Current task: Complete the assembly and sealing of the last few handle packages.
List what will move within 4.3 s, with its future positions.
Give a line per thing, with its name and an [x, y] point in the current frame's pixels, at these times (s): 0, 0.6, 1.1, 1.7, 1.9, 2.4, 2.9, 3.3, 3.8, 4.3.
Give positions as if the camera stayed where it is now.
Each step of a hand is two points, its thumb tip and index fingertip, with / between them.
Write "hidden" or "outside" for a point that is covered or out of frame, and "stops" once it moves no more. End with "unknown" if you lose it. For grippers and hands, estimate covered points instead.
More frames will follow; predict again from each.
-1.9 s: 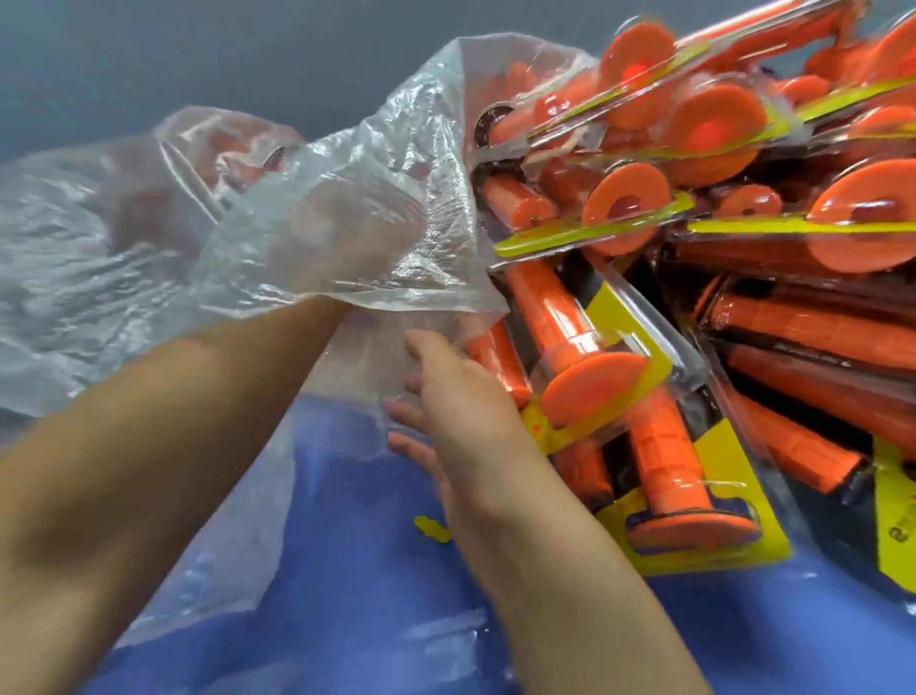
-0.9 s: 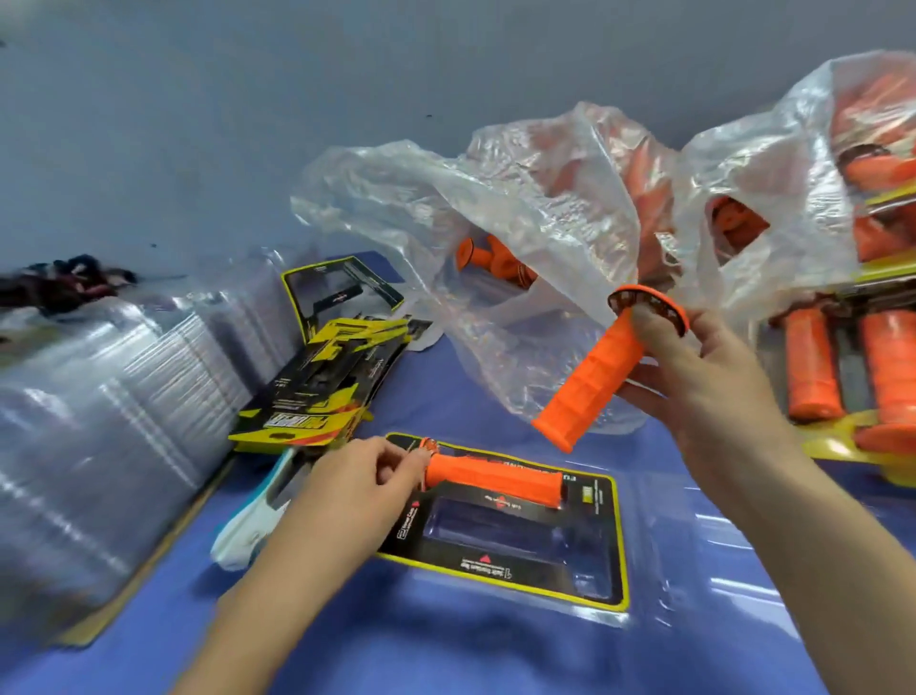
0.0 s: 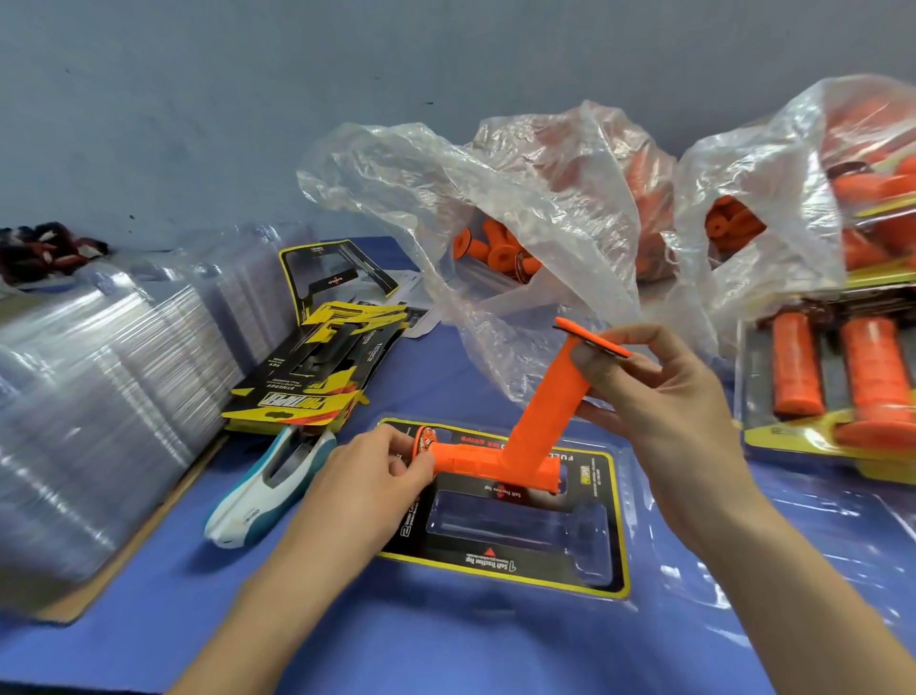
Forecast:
orange handlebar grip: [481, 461] [500, 463] stops
orange handlebar grip: [554, 401] [502, 398] [546, 509] [550, 526] [547, 532] [526, 533] stops
black and yellow backing card: [494, 509] [494, 509] [494, 509] [494, 509] [494, 509] [494, 509] [486, 499] [481, 493] [484, 494] [477, 499]
clear plastic clamshell: [530, 523] [530, 523] [530, 523] [530, 523] [530, 523] [530, 523] [562, 511] [624, 506] [632, 515] [563, 494]
left hand: [429, 445]/[414, 460] [515, 430]/[499, 381] [509, 527]/[528, 480] [542, 541]/[543, 507] [543, 546]/[549, 512] [475, 451]/[474, 443] [379, 467]/[386, 473] [373, 470]/[372, 471] [379, 471]/[373, 475] [363, 466]/[367, 471]
right hand: [578, 350]/[593, 349] [546, 377]/[565, 384] [638, 453]/[616, 407] [629, 485]/[603, 454] [626, 493]/[599, 482] [628, 491]/[600, 482] [632, 492]/[606, 482] [651, 665]/[632, 647] [711, 589]/[697, 586] [629, 573]/[647, 564]

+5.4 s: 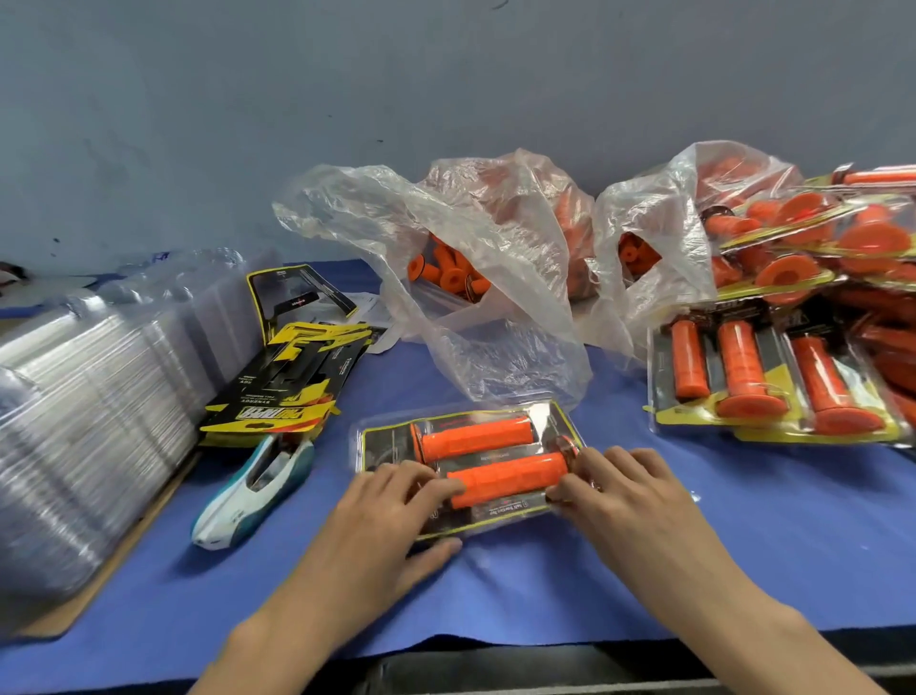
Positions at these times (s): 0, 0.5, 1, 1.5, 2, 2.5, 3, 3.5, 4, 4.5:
orange handlebar grip: [474, 437] [484, 434] [450, 434] [469, 437] [501, 431] [487, 450] [457, 448] [445, 476] [462, 477] [500, 473]
orange handlebar grip: [508, 477] [513, 468] [491, 468] [508, 466] [545, 458] [548, 454] [504, 426] [465, 434] [475, 434] [489, 434]
black and yellow backing card: [469, 466] [479, 454] [437, 457] [456, 459] [495, 457] [507, 480] [489, 461] [484, 469] [496, 469] [519, 457]
clear plastic clamshell: [472, 463] [481, 454] [437, 457] [455, 458] [495, 457] [506, 480] [491, 462] [486, 469] [497, 469] [521, 457]
left hand: [457, 545]/[459, 496] [460, 500]/[444, 505] [459, 498]/[462, 500] [493, 483]/[481, 494] [448, 507]/[429, 516] [432, 536]/[438, 540] [504, 545]/[492, 553] [517, 544]/[502, 560] [472, 514]/[472, 524] [425, 486]/[410, 491]
right hand: [560, 491]/[573, 502] [551, 509]/[537, 498] [574, 490]/[572, 493] [591, 472]/[592, 483] [582, 497]/[568, 478] [605, 492]/[571, 491] [574, 544]/[525, 543] [544, 553]/[534, 560] [553, 587]/[546, 561] [589, 510]/[587, 519]

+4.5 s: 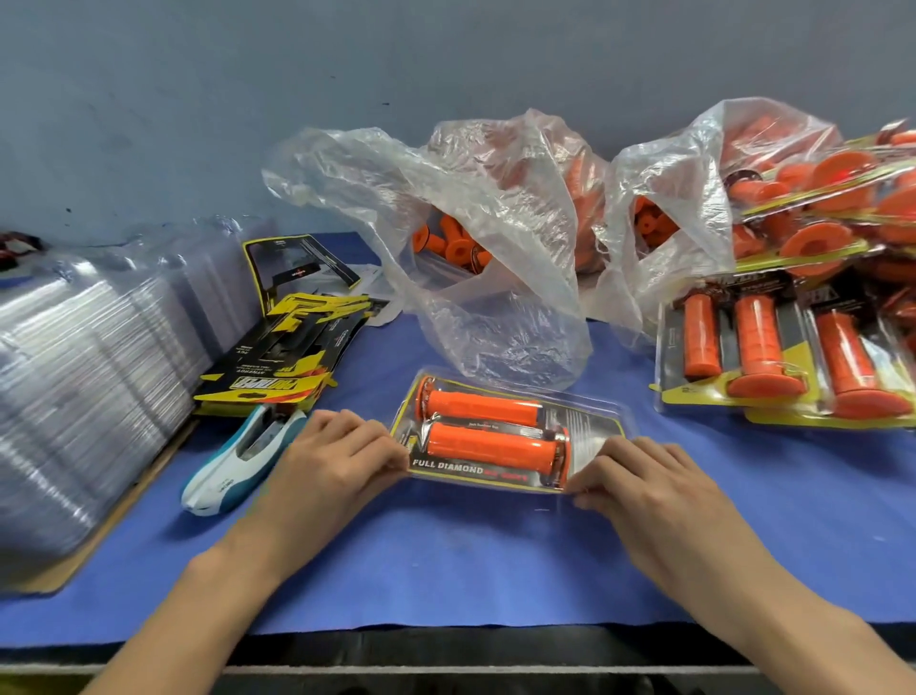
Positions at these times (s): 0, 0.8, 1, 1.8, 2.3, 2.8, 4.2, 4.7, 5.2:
orange handlebar grip: [481, 408] [467, 423] [465, 423] [464, 425] [467, 422] stops
left hand: [412, 460]/[398, 465] [398, 419]/[412, 440] [412, 423]/[411, 450] [404, 407]/[398, 444] [402, 428]/[394, 454] [408, 406]/[396, 432] [405, 417]/[397, 439] [412, 400]/[402, 426] [410, 423]/[406, 449]
right hand: [581, 490]/[579, 498] [533, 491]/[522, 499] [530, 492]/[521, 502] [526, 491]/[516, 502] [527, 489]/[518, 498] stops

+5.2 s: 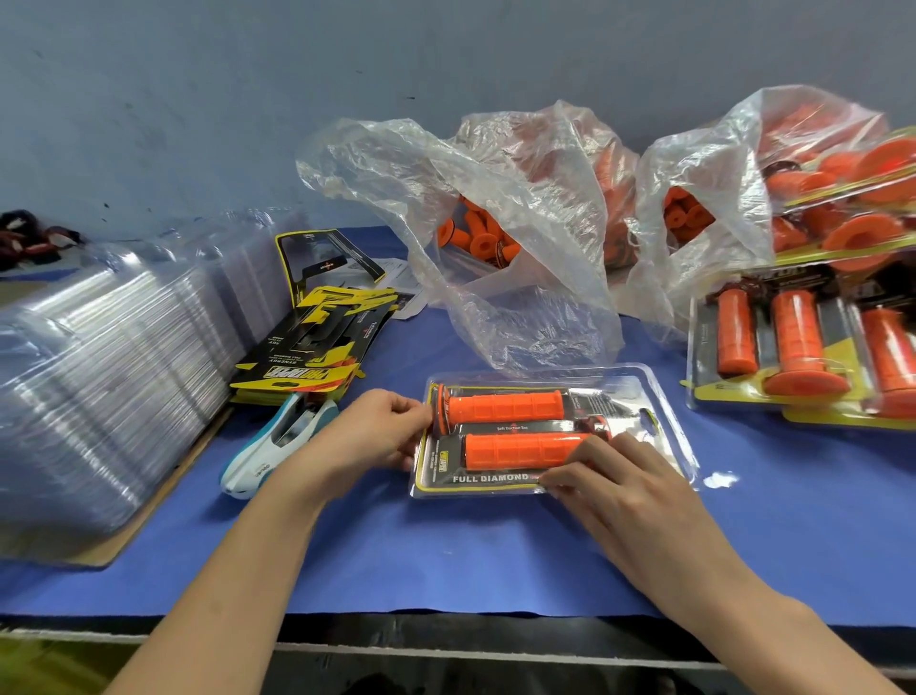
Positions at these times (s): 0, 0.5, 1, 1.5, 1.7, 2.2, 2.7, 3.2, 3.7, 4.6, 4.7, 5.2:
orange handlebar grip: [530, 450] [520, 435] [515, 428] [513, 428] [515, 425] [518, 429] [476, 421] [500, 433] [507, 455] [555, 420] [561, 415] [571, 386]
orange handlebar grip: [501, 407] [502, 397] [503, 390] [503, 389] [502, 388] [504, 389] [499, 388] [500, 388] [474, 413] [515, 455] [525, 450] [583, 421]
black and yellow backing card: [544, 430] [542, 418] [540, 413] [538, 412] [538, 410] [540, 413] [540, 410] [547, 413] [523, 429] [532, 434] [540, 430] [557, 402]
clear plastic clamshell: [550, 430] [547, 418] [544, 413] [543, 413] [542, 411] [544, 413] [544, 410] [550, 413] [526, 429] [537, 434] [545, 430] [557, 402]
teal and white stapler: [276, 446] [276, 446] [303, 461] [433, 518] [450, 502] [459, 503] [455, 507] [364, 515] [312, 436] [269, 466] stops
left hand: [439, 413]/[436, 439] [385, 395]/[364, 399] [356, 392]/[332, 409] [470, 435]/[488, 484] [479, 423]/[506, 472] [485, 424]/[507, 473] [485, 425]/[502, 476] [428, 442]/[420, 501] [328, 427]/[296, 397] [522, 498]/[530, 507] [513, 484]/[523, 492] [461, 421]/[473, 431]
right hand: [560, 478]/[549, 483] [578, 487]/[530, 458] [553, 471]/[526, 448] [560, 474]/[529, 454] [558, 475]/[529, 455] [560, 469]/[533, 462] [496, 467]/[485, 437] [506, 472]/[487, 457] [512, 502]/[486, 498] [513, 593]/[513, 526] [528, 556]/[538, 531] [663, 488]/[645, 464]

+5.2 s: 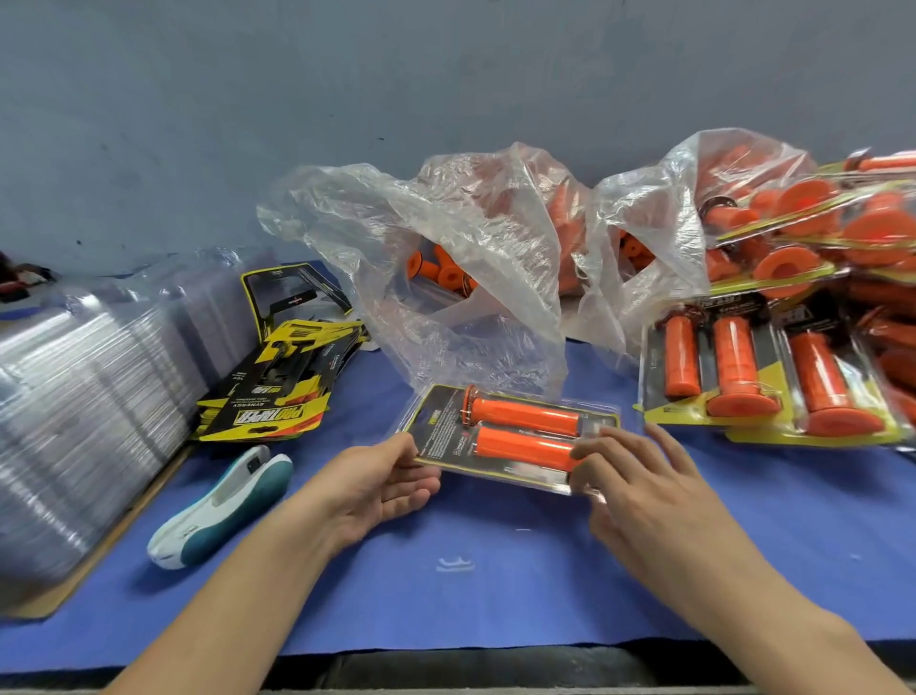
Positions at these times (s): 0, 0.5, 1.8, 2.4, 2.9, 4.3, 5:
orange handlebar grip: [521, 416] [524, 427] [522, 423] [522, 428] [522, 428] [537, 427] [442, 375]
orange handlebar grip: [532, 450] [565, 468] [565, 465] [561, 467] [560, 471] [582, 470] [496, 415]
black and yellow backing card: [508, 431] [516, 447] [514, 444] [515, 448] [515, 449] [533, 446] [467, 383]
clear plastic clamshell: [508, 431] [520, 447] [516, 444] [517, 448] [517, 449] [536, 446] [467, 383]
teal and white stapler: [220, 507] [220, 507] [341, 547] [398, 534] [411, 528] [285, 519] [247, 498]
left hand: [417, 453]/[428, 463] [425, 462]/[434, 492] [385, 476]/[410, 526] [430, 460]/[453, 508] [441, 456]/[464, 503] [343, 497]/[299, 504] [369, 393]/[363, 364]
right hand: [609, 513]/[590, 490] [528, 504]/[487, 490] [516, 507]/[472, 477] [515, 500]/[472, 476] [510, 503]/[473, 482] [480, 499]/[462, 489] [468, 378]/[471, 387]

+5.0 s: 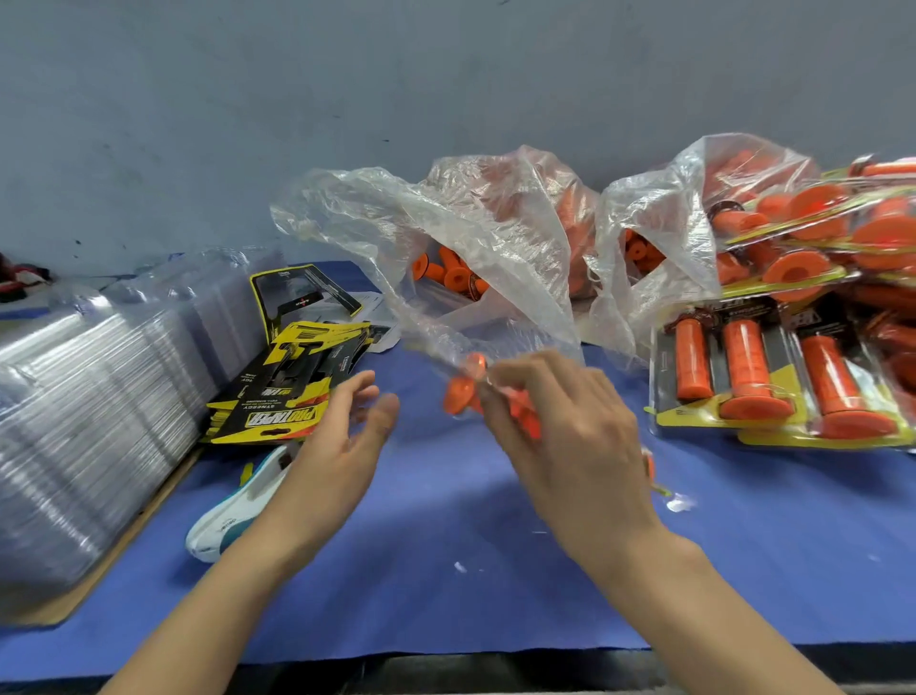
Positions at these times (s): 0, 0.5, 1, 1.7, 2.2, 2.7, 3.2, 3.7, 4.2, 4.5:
orange handlebar grip: [469, 375] [456, 425] [501, 405] [653, 245] hidden hidden hidden hidden hidden hidden
orange handlebar grip: [524, 416] [523, 465] [556, 459] [712, 295] hidden hidden hidden hidden hidden hidden
black and yellow backing card: [494, 384] [490, 428] [527, 425] [683, 265] hidden hidden hidden hidden hidden hidden
clear plastic clamshell: [494, 384] [490, 428] [527, 425] [683, 265] hidden hidden hidden hidden hidden hidden
clear plastic clamshell: hidden hidden hidden hidden hidden hidden [106, 298] [50, 308] outside outside
left hand: [391, 394]/[381, 365] [419, 366]/[438, 391] [458, 425]/[469, 447] [599, 299]/[603, 315] unknown
right hand: [495, 379]/[498, 388] [549, 328]/[529, 341] [599, 343]/[581, 355] [820, 304]/[754, 289] [801, 302]/[762, 289] [559, 333]/[546, 319] [205, 434]/[185, 391] outside outside outside

